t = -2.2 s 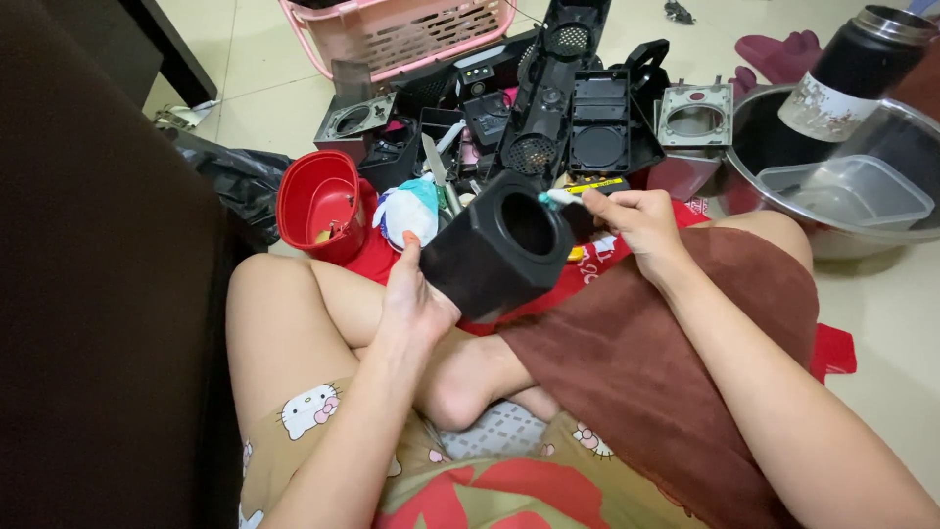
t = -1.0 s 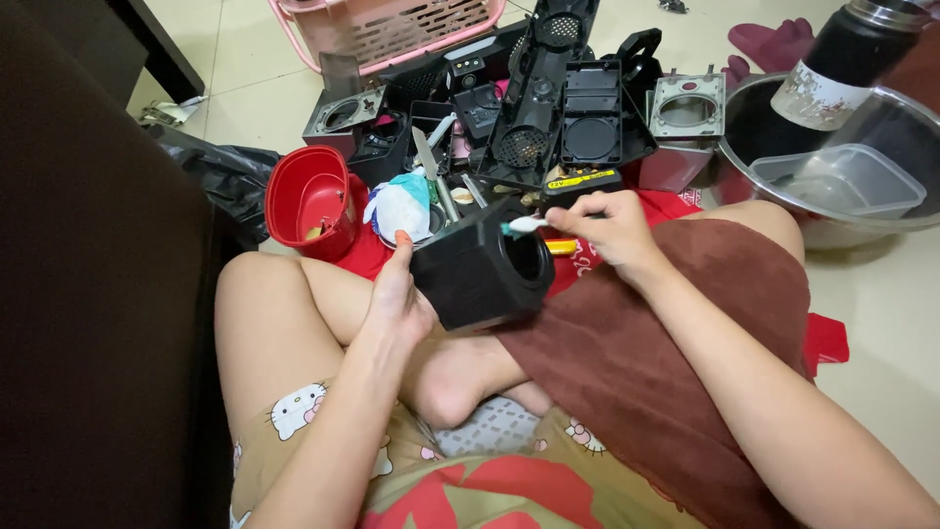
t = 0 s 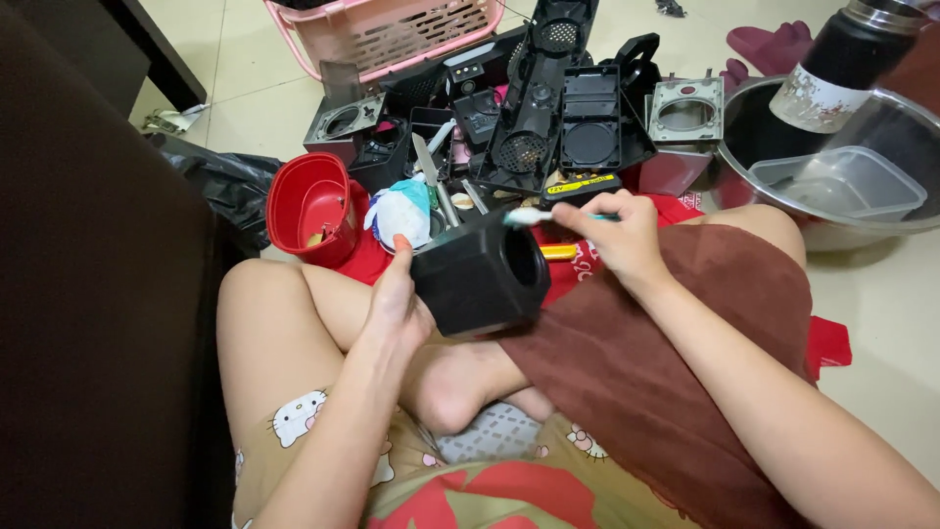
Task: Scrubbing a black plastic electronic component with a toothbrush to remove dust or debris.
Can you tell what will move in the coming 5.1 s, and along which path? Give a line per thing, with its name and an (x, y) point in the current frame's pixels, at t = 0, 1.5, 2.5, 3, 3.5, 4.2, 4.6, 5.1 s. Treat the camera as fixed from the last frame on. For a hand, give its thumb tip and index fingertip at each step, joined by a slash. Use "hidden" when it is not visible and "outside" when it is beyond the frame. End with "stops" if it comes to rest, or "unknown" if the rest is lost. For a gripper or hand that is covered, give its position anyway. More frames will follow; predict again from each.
black plastic speaker housing: (479, 273) (479, 261) (452, 253) (443, 244) (442, 248) (446, 240) (455, 243) (457, 233)
white and teal toothbrush: (560, 216) (550, 241) (541, 255) (538, 249) (548, 226) (645, 207) (797, 159) (807, 145)
left hand: (395, 236)/(428, 245) (391, 232)/(430, 241) (360, 236)/(398, 237) (347, 231)/(390, 232) (353, 235)/(398, 236) (364, 230)/(398, 227) (374, 238)/(392, 225) (375, 225)/(404, 210)
right hand: (555, 213)/(573, 226) (535, 235)/(560, 243) (524, 253)/(553, 255) (525, 243)/(551, 253) (546, 220)/(571, 241) (622, 193)/(629, 194) (803, 150)/(780, 145) (837, 111)/(817, 131)

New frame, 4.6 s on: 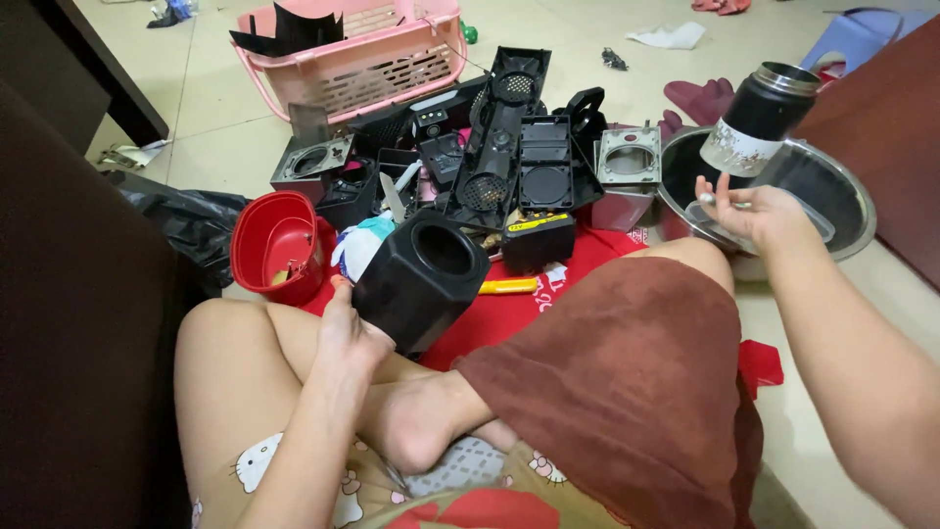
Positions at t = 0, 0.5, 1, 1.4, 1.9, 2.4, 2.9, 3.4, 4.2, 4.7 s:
black plastic speaker housing: (419, 281) (421, 271) (444, 256) (438, 321) (382, 315) hidden hidden hidden hidden hidden
white and teal toothbrush: (723, 204) (729, 193) (642, 231) stops
brown cloth: (624, 382) (624, 382) (624, 382) (453, 320) (467, 325) (473, 340) (511, 335) (468, 348) (482, 331) (497, 313)
left hand: (339, 276)/(357, 263) (340, 264)/(369, 250) (351, 245)/(384, 250) (377, 267)/(413, 273) (339, 268)/(403, 256) (365, 274)/(421, 281) (452, 291)/(484, 317) (417, 289)/(453, 307) (404, 282)/(436, 324) (434, 276)/(444, 268)
right hand: (728, 197)/(709, 191) (751, 164)/(738, 180) (638, 216)/(675, 253) (418, 282)/(465, 281) (386, 253)/(407, 254) (417, 268)/(453, 278) (490, 243)/(493, 245) (385, 299)/(387, 278) (436, 242)/(440, 254) (510, 284)/(511, 249)

